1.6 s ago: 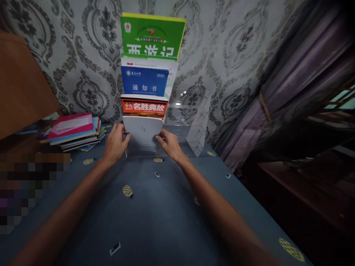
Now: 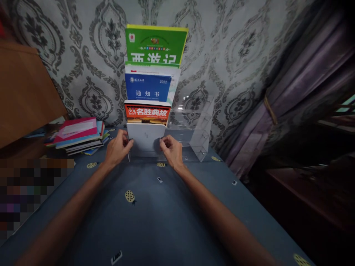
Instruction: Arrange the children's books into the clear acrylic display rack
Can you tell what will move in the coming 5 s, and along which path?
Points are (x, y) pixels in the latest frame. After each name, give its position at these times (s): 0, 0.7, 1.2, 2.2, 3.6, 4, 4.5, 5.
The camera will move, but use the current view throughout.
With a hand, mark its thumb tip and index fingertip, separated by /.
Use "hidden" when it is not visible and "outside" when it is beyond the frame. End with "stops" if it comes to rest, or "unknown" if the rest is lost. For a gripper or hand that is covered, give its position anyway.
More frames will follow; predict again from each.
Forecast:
pale grey-white book: (146, 138) (145, 148) stops
black and orange lion book: (29, 191) (29, 191) (49, 210) (96, 254) (113, 240) (114, 236) (128, 258) (101, 259)
left hand: (132, 140)/(128, 136) (119, 154)/(121, 148) unknown
right hand: (160, 140)/(161, 144) (182, 127)/(172, 144) (127, 173)/(136, 188) (115, 215)/(108, 194) outside outside outside outside

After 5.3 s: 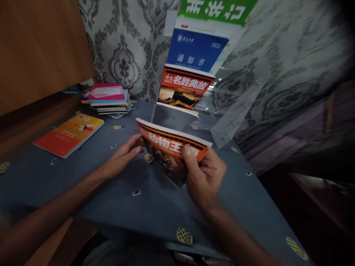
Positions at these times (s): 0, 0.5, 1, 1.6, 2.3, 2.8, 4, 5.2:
black and orange lion book: (171, 154) (144, 162) (139, 167) (140, 166) (141, 168) (139, 166) stops
left hand: (143, 147)/(149, 137) (136, 142)/(136, 149) (128, 148)/(129, 149) (131, 148)/(134, 146) (158, 165)/(165, 157) (156, 177)/(167, 169) (127, 140)/(131, 133) (131, 147)/(133, 141)
right hand: (184, 144)/(178, 142) (175, 148)/(176, 147) (133, 160)/(129, 149) (157, 143)/(151, 135) (160, 139)/(153, 131) (159, 140)/(153, 132) (121, 170)/(117, 161) (124, 207)/(113, 208)

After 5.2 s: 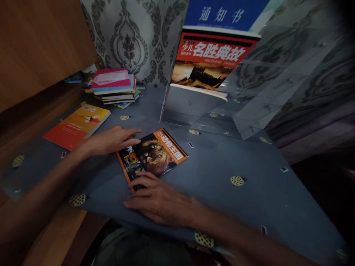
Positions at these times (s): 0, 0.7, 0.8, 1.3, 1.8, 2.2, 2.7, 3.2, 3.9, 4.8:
black and orange lion book: (150, 158) (148, 159) (149, 159) (153, 162) (162, 164) (162, 160) (163, 160) (167, 160) (163, 157) (196, 111)
left hand: (140, 140)/(142, 133) (140, 141)/(141, 135) (142, 141)/(144, 137) (148, 141)/(143, 142) (148, 143)/(143, 146) (147, 139)/(148, 139) (145, 137)/(147, 140) (151, 139)/(155, 138) (145, 134)/(148, 132) (181, 94)/(175, 96)
right hand: (136, 206)/(124, 206) (175, 155)/(171, 161) (177, 153)/(173, 157) (179, 152)/(175, 147) (169, 163)/(173, 139) (175, 159)/(173, 144) (180, 158)/(173, 152) (182, 152)/(173, 149) (179, 149)/(171, 145) (220, 106)/(208, 105)

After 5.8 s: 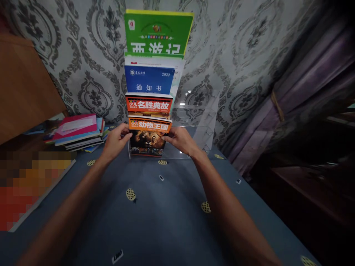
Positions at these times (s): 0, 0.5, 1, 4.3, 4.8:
left hand: (132, 133)/(132, 132) (131, 135)/(128, 132) (130, 135)/(130, 136) (129, 144)/(133, 140) (74, 159)/(71, 161)
right hand: (162, 138)/(160, 135) (162, 138)/(163, 140) (162, 138)/(161, 137) (169, 146)/(168, 152) (161, 161)/(157, 156)

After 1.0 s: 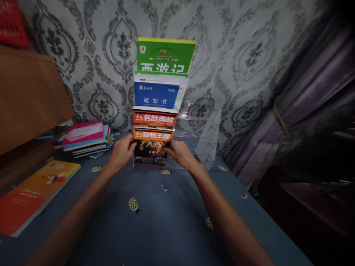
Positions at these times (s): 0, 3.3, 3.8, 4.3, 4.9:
red and yellow storybook: (37, 192) (37, 192) (32, 193) (45, 192) (122, 226)
left hand: (135, 143)/(135, 144) (134, 153)/(138, 149) (79, 165)/(76, 167) (54, 175)/(49, 177) (128, 210)/(139, 196)
right hand: (165, 148)/(165, 147) (173, 157)/(172, 162) (166, 171)/(161, 166) unknown

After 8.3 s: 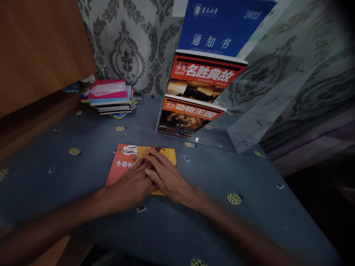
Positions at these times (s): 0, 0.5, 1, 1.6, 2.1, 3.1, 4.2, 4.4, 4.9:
red and yellow storybook: (142, 169) (144, 170) (147, 172) (145, 184) (146, 184) (146, 174) (147, 174) (148, 174) (150, 174)
left hand: (157, 185)/(164, 181) (134, 152)/(139, 141) (115, 156)/(112, 161) (135, 165)/(133, 158) (134, 162)/(137, 151) (145, 172)/(152, 155) (151, 221)/(174, 226) (154, 174)/(164, 175) (162, 148)/(160, 148)
right hand: (145, 171)/(141, 156) (147, 162)/(146, 147) (162, 159)/(159, 149) (167, 185)/(166, 185) (141, 179)/(134, 170) (159, 152)/(150, 145) (169, 178)/(162, 165) (170, 183)/(164, 170) (178, 175)/(172, 165)

